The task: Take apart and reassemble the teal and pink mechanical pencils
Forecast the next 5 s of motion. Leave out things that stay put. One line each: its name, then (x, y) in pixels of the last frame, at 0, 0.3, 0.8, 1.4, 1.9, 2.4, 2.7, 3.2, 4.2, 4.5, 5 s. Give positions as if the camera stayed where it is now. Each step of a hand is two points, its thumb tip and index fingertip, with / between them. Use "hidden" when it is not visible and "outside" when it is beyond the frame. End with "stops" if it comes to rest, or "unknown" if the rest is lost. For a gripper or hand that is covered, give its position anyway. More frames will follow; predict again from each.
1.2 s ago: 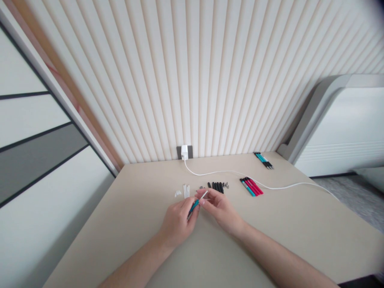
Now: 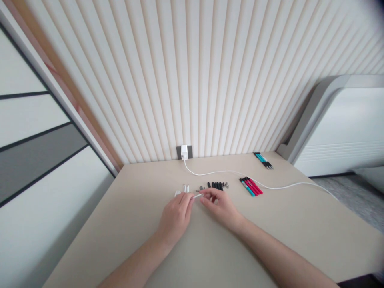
black pencil grip: (209, 185) (209, 185) hidden hidden hidden hidden (212, 191) (214, 190) (215, 188) (218, 197) (208, 193)
small metal spring: (198, 191) (198, 191) (198, 192) (209, 189) (203, 194) (201, 199) stops
right hand: (202, 198)/(199, 196) (209, 192)/(203, 190) (204, 195)/(199, 193) (212, 190)/(209, 192) (208, 196)/(205, 197) (206, 198)/(202, 194) (212, 192)/(208, 188) (213, 190)/(211, 190) (217, 178)/(214, 178) (212, 184)/(206, 184) (207, 191)/(204, 192)

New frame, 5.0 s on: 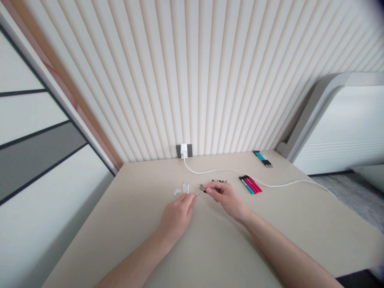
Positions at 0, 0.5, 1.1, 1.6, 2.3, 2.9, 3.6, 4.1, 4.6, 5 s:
teal pencil barrel: hidden hidden hidden hidden hidden (191, 200) (192, 188) stops
black pencil grip: (208, 191) (206, 194) (202, 195) (198, 199) (199, 200) (200, 199) (206, 186) stops
left hand: (194, 200)/(195, 201) (195, 202)/(197, 203) (196, 201)/(197, 200) (197, 203)/(197, 203) (197, 204)/(196, 204) (192, 202)/(196, 200) (187, 189)/(186, 186) (187, 189)/(184, 182) stops
right hand: (207, 189)/(203, 190) (206, 193)/(205, 189) (205, 194)/(202, 191) (201, 199)/(199, 193) (204, 200)/(199, 196) (203, 200)/(198, 197) (209, 185)/(207, 190) (207, 188)/(205, 189) (208, 186)/(207, 193) (210, 184)/(208, 195)

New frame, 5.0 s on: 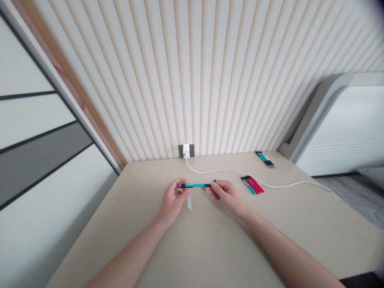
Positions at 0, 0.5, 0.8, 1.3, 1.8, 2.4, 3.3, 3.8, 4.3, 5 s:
left hand: (190, 189)/(187, 182) (186, 186)/(185, 182) (185, 184)/(183, 181) (185, 185)/(185, 182) (186, 185)/(186, 185) (185, 184)/(185, 190) (185, 184)/(187, 186) (184, 183)/(185, 189) (184, 183)/(184, 183) (183, 184)/(185, 186)
right hand: (212, 183)/(210, 194) (212, 183)/(211, 195) (212, 183)/(211, 193) (214, 180)/(212, 192) (214, 180)/(212, 192) (215, 181)/(213, 192) (215, 180)/(213, 192) (212, 185)/(209, 184) (212, 184)/(210, 192) (210, 187)/(208, 187)

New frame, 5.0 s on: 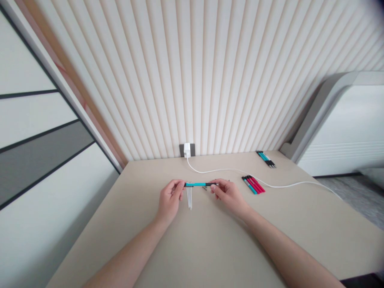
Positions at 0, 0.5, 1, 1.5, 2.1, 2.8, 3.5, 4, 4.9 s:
teal pencil barrel: (196, 185) (196, 185) (195, 188) (195, 187) (194, 186) (188, 182) (190, 183) (191, 184) (192, 185)
black pencil grip: (211, 184) (212, 183) (210, 187) (210, 187) (209, 185) (203, 178) (204, 179) (206, 180) (207, 184)
silver pencil tip cone: hidden hidden hidden hidden hidden hidden (224, 179) (216, 177) (213, 184)
left hand: (183, 183)/(186, 185) (186, 184)/(188, 186) (189, 187)/(191, 188) (191, 189)/(193, 188) (190, 187)/(191, 185) (185, 184)/(185, 183) (186, 185)/(187, 185) stops
right hand: (211, 186)/(208, 186) (212, 185)/(209, 183) (212, 186)/(211, 193) (212, 186)/(211, 193) (211, 187)/(207, 184) (229, 181)/(225, 178) (226, 178)/(224, 181) (217, 178)/(215, 180) (214, 181)/(215, 191)

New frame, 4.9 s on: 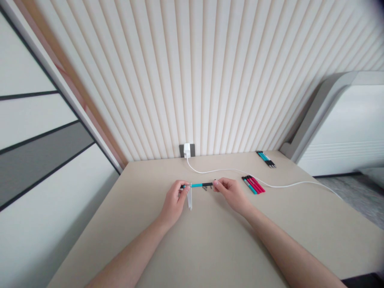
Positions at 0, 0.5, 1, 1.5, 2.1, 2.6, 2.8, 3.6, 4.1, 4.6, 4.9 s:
teal pencil barrel: (193, 186) (193, 186) (193, 186) (194, 187) (194, 189) (189, 185) (191, 185) (195, 190) (195, 194) (196, 194) (198, 187)
black pencil grip: (208, 185) (207, 184) (208, 184) (209, 184) (210, 187) (200, 197) (199, 201) (199, 210) (197, 215) (197, 215) (201, 205)
silver pencil tip cone: (214, 184) (213, 184) (214, 183) (215, 183) (216, 187) hidden hidden hidden (199, 228) (198, 228) hidden
left hand: (189, 187)/(190, 186) (188, 187)/(190, 187) (189, 187)/(190, 188) (190, 188)/(190, 189) (190, 190)/(191, 189) (187, 185)/(180, 176) (195, 192)/(185, 174) (199, 200)/(191, 179) (201, 202)/(194, 184) (201, 202)/(195, 182) (200, 200)/(191, 176)
right hand: (214, 181)/(215, 191) (214, 183)/(213, 189) (214, 182)/(213, 187) (215, 181)/(215, 191) (215, 183)/(220, 196) (205, 203)/(208, 209) (203, 210)/(207, 213) (200, 218)/(207, 222) (200, 222)/(204, 227) (200, 221)/(204, 226) (200, 209)/(207, 215)

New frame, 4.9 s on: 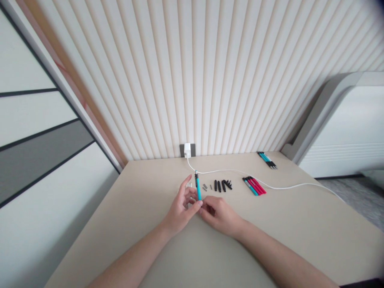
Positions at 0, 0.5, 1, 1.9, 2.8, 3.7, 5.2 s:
teal pencil barrel: (198, 187) (187, 187) (187, 189) (188, 187) (260, 157) stops
black pencil grip: (202, 206) (201, 197) (202, 197) (204, 193) (268, 163) (267, 165) hidden
left hand: (200, 201)/(191, 177) (189, 187)/(191, 188) (187, 187)/(190, 189) (188, 188)/(191, 184) (197, 194)/(200, 202) (198, 195)/(200, 203) (199, 197)/(201, 206)
right hand: (200, 210)/(207, 216) (204, 203)/(203, 203) (207, 201)/(208, 210) (208, 198)/(203, 193) (269, 165)/(268, 166) (271, 169)/(269, 170) (262, 166)/(259, 165)

